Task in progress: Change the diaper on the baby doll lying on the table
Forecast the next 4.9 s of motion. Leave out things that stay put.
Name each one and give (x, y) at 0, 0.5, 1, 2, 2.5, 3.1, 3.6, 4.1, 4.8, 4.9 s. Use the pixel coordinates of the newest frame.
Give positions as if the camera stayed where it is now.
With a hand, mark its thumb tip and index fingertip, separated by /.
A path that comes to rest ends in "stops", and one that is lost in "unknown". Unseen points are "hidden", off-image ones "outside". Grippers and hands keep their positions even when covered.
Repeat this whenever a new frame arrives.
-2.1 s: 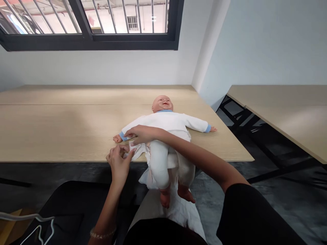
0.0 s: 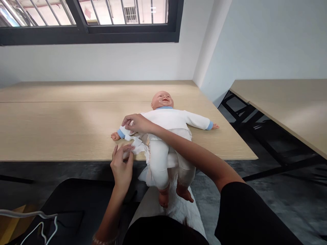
baby doll in white outfit: (170, 125) (170, 125) (170, 125) (167, 130) (167, 129) (165, 127) (164, 125) (163, 119) stops
white printed diaper: (169, 161) (169, 161) (170, 160) (170, 160) (170, 160) (164, 149) (167, 138) (167, 137) (170, 144) (170, 144)
left hand: (131, 151)/(134, 149) (129, 146)/(132, 142) (135, 146)/(134, 141) (167, 181)/(161, 175) unknown
right hand: (126, 128)/(123, 128) (148, 127)/(147, 126) (209, 164)/(206, 162) (175, 184)/(181, 174) (194, 175)/(203, 163) (176, 139)/(174, 142) (172, 122)/(178, 126) (171, 123)/(178, 120) (203, 128)/(203, 125) (201, 131)/(202, 129)

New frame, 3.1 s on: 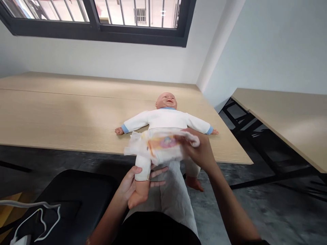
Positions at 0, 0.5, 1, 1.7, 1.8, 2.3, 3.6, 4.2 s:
baby doll in white outfit: (168, 125) (166, 124) (166, 117) stops
white printed diaper: (165, 146) (167, 138) (167, 137) (170, 143) stops
left hand: (143, 170)/(155, 164) (149, 174)/(154, 167) (152, 159)/(152, 152) (189, 140)/(192, 132) (192, 142)/(192, 134) (191, 135)/(187, 138) (186, 129)/(186, 133) (186, 132)/(186, 136)
right hand: (178, 136)/(175, 140) (174, 122)/(179, 126) (173, 123)/(180, 121) (203, 130)/(203, 127) (201, 133)/(201, 131) (190, 136)/(191, 137) (190, 125)/(191, 122) (190, 130)/(191, 124)

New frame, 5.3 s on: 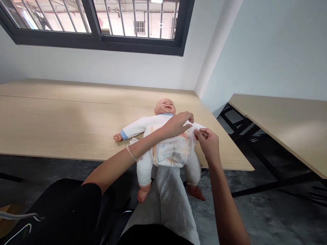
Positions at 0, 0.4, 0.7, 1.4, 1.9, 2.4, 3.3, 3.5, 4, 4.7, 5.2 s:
white printed diaper: (171, 148) (170, 150) (168, 150) (165, 151) (165, 152) (166, 152) (162, 148) (162, 148) (167, 146) (168, 149) (168, 150)
left hand: (191, 125)/(192, 126) (181, 139)/(185, 142) (180, 137)/(182, 128) (170, 129)/(175, 134) (173, 135)/(179, 136) (172, 135)/(171, 140) (137, 147)/(137, 139) (136, 145)/(135, 143) (128, 145)/(122, 138) (128, 146)/(121, 138) (131, 150)/(128, 145)
right hand: (194, 129)/(196, 132) (189, 129)/(192, 132) (178, 129)/(178, 132) (172, 135)/(170, 137) (173, 141)/(176, 135) (176, 143)/(182, 138) (159, 144)/(154, 135) (151, 145)/(146, 138) (126, 142)/(124, 145) (128, 140)/(124, 138) (127, 135)/(126, 134)

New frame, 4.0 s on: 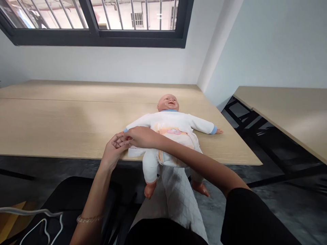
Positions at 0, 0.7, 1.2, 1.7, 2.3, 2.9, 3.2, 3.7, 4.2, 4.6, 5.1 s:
white printed diaper: (172, 143) (173, 146) (173, 147) (172, 148) (172, 149) (173, 149) (173, 149) (176, 150) (175, 150) (173, 148) (172, 148)
left hand: (133, 143)/(127, 136) (133, 145)/(125, 136) (136, 148)/(133, 143) (143, 145)/(145, 144) (141, 141)/(135, 136) (140, 137)/(136, 138) (135, 136)/(134, 137) (151, 126)/(149, 129) (161, 132)/(158, 127) (159, 135)/(156, 130) (159, 135)/(159, 131)
right hand: (130, 141)/(129, 143) (132, 138)/(128, 137) (131, 133)/(130, 132) (133, 129)/(132, 128) (146, 139)/(144, 137) (140, 142)/(137, 134) (140, 137)/(140, 136) (146, 136)/(149, 128) (162, 125)/(158, 122) (166, 129)/(169, 127) (167, 129)/(168, 128)

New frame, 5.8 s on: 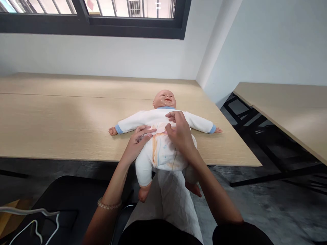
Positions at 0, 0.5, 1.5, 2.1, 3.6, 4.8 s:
white printed diaper: (167, 150) (167, 148) (162, 147) (158, 149) stops
left hand: (151, 135)/(156, 130) (152, 135)/(155, 130) (146, 134)/(144, 124) (142, 138)/(138, 125) (140, 166)/(140, 164) (145, 151)/(145, 155)
right hand: (169, 125)/(164, 119) (156, 141)/(155, 131) unknown

